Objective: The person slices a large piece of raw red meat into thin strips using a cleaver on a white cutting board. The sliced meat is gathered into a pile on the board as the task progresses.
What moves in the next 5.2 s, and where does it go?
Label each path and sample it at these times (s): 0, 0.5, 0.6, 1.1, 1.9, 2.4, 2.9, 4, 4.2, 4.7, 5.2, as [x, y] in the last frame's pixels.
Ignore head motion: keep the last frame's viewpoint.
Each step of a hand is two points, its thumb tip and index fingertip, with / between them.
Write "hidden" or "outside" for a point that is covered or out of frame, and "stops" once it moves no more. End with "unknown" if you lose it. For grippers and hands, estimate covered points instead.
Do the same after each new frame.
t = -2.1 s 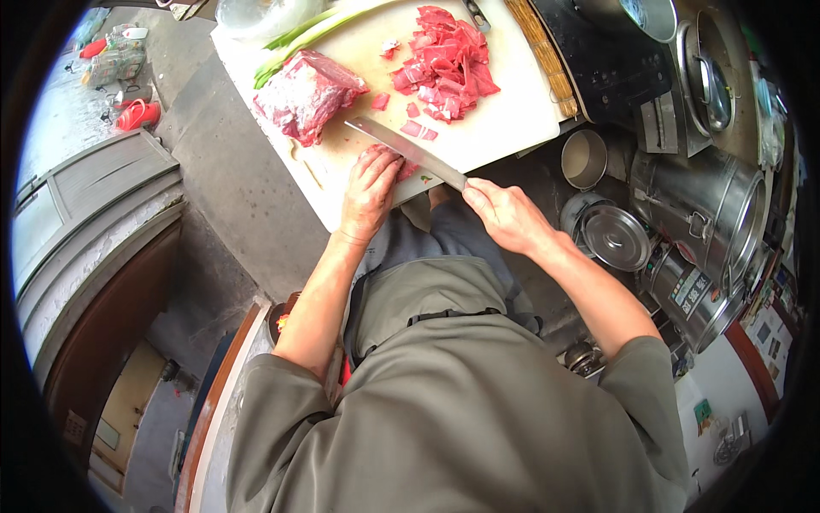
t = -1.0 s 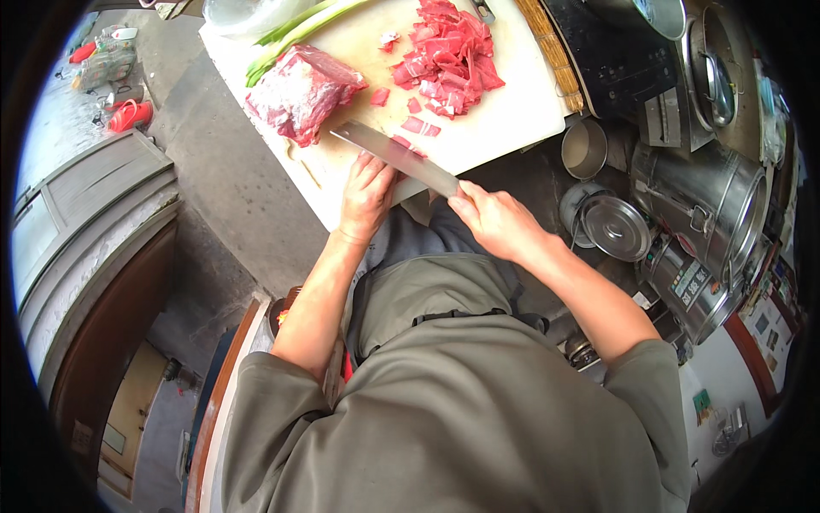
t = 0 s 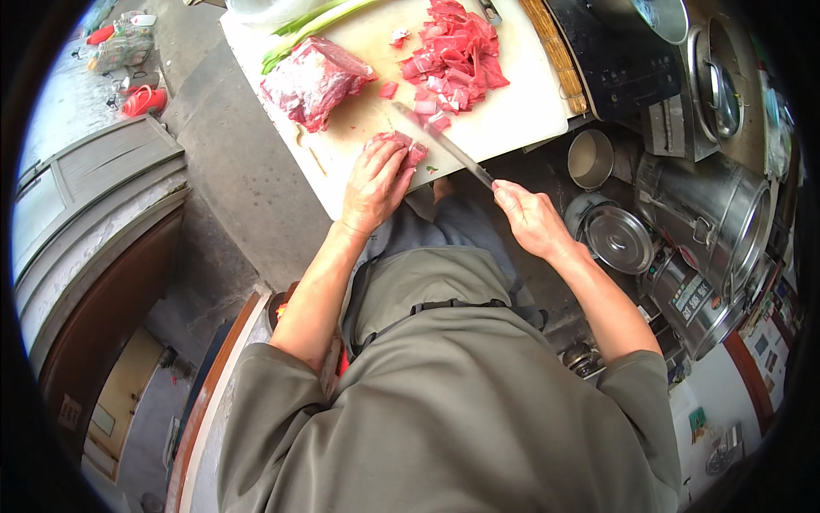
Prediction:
steel cleaver: [447, 145] [431, 173] [434, 170] [446, 134] [433, 177] [403, 148] [418, 136] [428, 173] [416, 167] [407, 132] [427, 176]
right hand: [496, 191]/[496, 186] [488, 214]/[491, 206] [492, 210]/[494, 201] [500, 201]/[499, 185] [484, 221]/[492, 218] [456, 189]/[461, 188] [478, 183]/[480, 168] [477, 219]/[485, 211] [465, 209]/[475, 203] [459, 173]/[465, 167] [481, 217]/[486, 208]

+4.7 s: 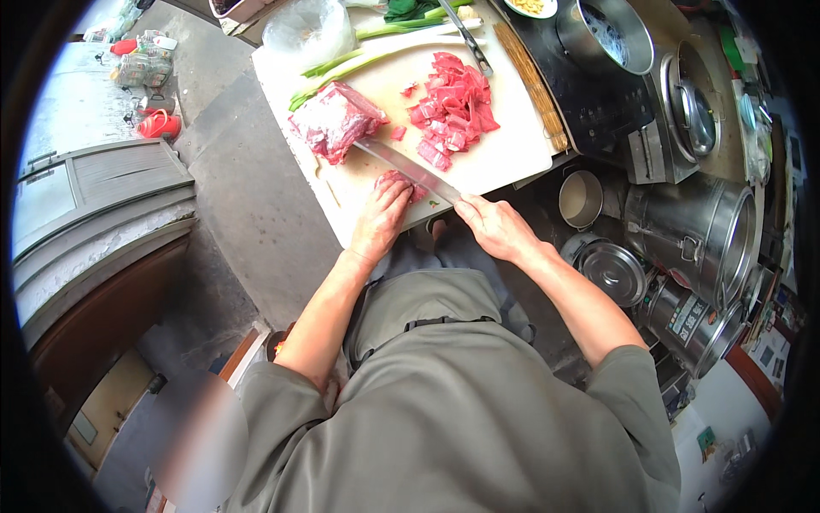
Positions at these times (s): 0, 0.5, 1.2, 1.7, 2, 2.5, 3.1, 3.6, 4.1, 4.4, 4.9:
steel cleaver: [414, 172] [431, 210] [400, 184] [421, 175] [478, 178] [472, 172] [480, 186] [464, 191] [465, 195] [457, 194] [454, 191]
left hand: [404, 208]/[411, 189] [403, 210]/[408, 195] [406, 210]/[412, 192] [408, 198]/[412, 181] [416, 172]/[425, 146] [418, 170]/[415, 159] [420, 176]/[423, 158] [421, 178]/[417, 166] [418, 162]/[415, 148] [417, 168]/[416, 156] [416, 163]/[411, 156]
right hand: [458, 207]/[463, 204] [477, 244]/[482, 239] [443, 217]/[452, 211] [470, 216]/[472, 205] [501, 216]/[499, 208] [504, 223]/[496, 239] [506, 236]/[499, 257] [493, 238]/[483, 266] [489, 245]/[479, 272] [484, 245]/[474, 272] [481, 242]/[468, 268]

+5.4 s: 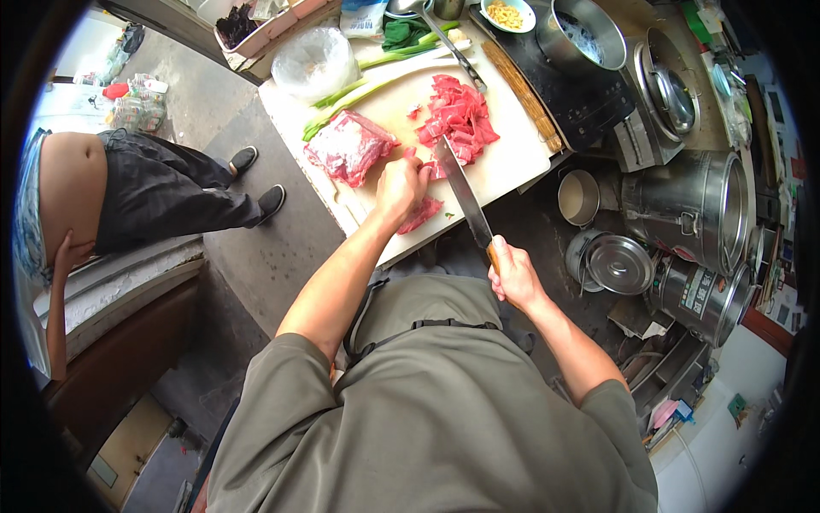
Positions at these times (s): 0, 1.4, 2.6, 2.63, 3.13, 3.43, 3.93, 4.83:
steel cleaver: [464, 194] [491, 171] [470, 192] [473, 190] [470, 195] [456, 195] [446, 203] [445, 207]
small piece of raw meat: [419, 213] [419, 213] [431, 202] [432, 199] [398, 210] [399, 207] [410, 208] [416, 197]
left hand: [428, 169]/[419, 167] [414, 160]/[409, 139] [431, 211]/[417, 187] [431, 206]/[418, 183] [391, 213]/[379, 201] [394, 214]/[385, 204] [409, 219]/[397, 197] [422, 217]/[420, 203]
right hand: [497, 236]/[485, 263] [531, 219]/[516, 233] [517, 224]/[510, 224] [519, 224]/[511, 224] [518, 225]/[512, 238] [508, 221]/[511, 240] [500, 226]/[496, 228] [497, 227]/[498, 220]

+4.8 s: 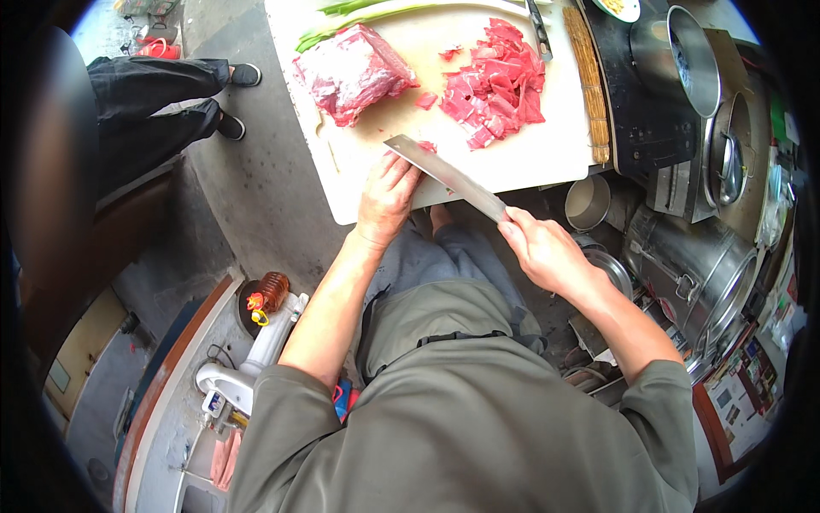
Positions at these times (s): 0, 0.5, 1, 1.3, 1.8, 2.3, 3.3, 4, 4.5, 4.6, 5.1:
steel cleaver: [450, 178] [449, 177] [452, 182] [440, 163] [453, 182] [431, 165] [424, 162] [453, 185] [430, 166] [431, 155] [450, 184]
small piece of raw meat: [419, 155] [417, 160] [415, 162] [413, 160] [412, 169] [411, 167] [408, 171] [409, 176] [413, 173] [412, 164] [409, 180]
right hand: [504, 226]/[507, 215] [508, 220]/[507, 212] [508, 226]/[510, 215] [497, 200]/[497, 199] [513, 223]/[516, 218] [489, 205]/[493, 202] [483, 202]/[487, 199] [517, 226]/[518, 220] [486, 200]/[486, 199] [489, 192]/[490, 193] [508, 222]/[510, 220]

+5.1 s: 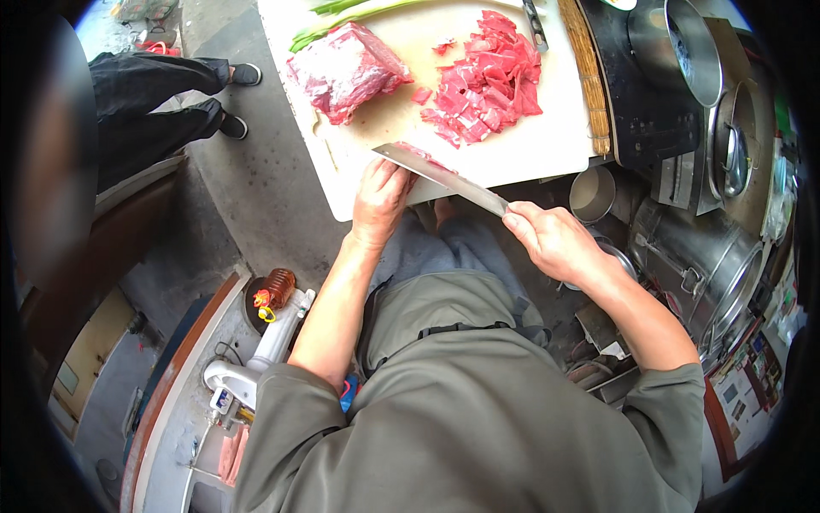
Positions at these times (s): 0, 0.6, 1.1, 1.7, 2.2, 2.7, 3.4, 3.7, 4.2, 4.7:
steel cleaver: [447, 180] [420, 148] [446, 179] [429, 144] [438, 179] [411, 159] [435, 179] [412, 162] [410, 168] [422, 177]
right hand: [506, 217]/[509, 214] [479, 189]/[482, 186] [502, 216]/[506, 217] [485, 183]/[488, 190] [496, 214]/[500, 219] [466, 189]/[470, 194] [489, 216]/[498, 221] [459, 195]/[472, 200] [471, 204]/[477, 201] [476, 216]/[485, 218]

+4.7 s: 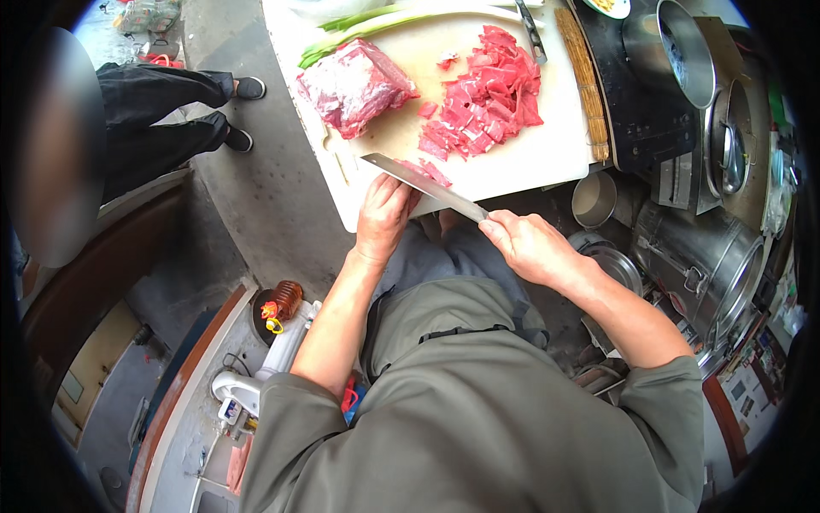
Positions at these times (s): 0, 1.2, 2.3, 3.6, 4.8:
steel cleaver: [429, 189] [459, 121] [472, 179] [438, 188] [435, 183]
small piece of raw meat: [407, 190] [407, 180] [408, 166] [408, 181] [413, 176]
left hand: [413, 196]/[413, 185] [410, 199]/[397, 160] [410, 171]/[389, 154] [413, 196]/[398, 170] [417, 196]/[418, 178]
right hand: [482, 225]/[491, 227] [514, 186]/[511, 175] [516, 227]/[514, 238] [491, 238]/[488, 236] [487, 222]/[489, 227]

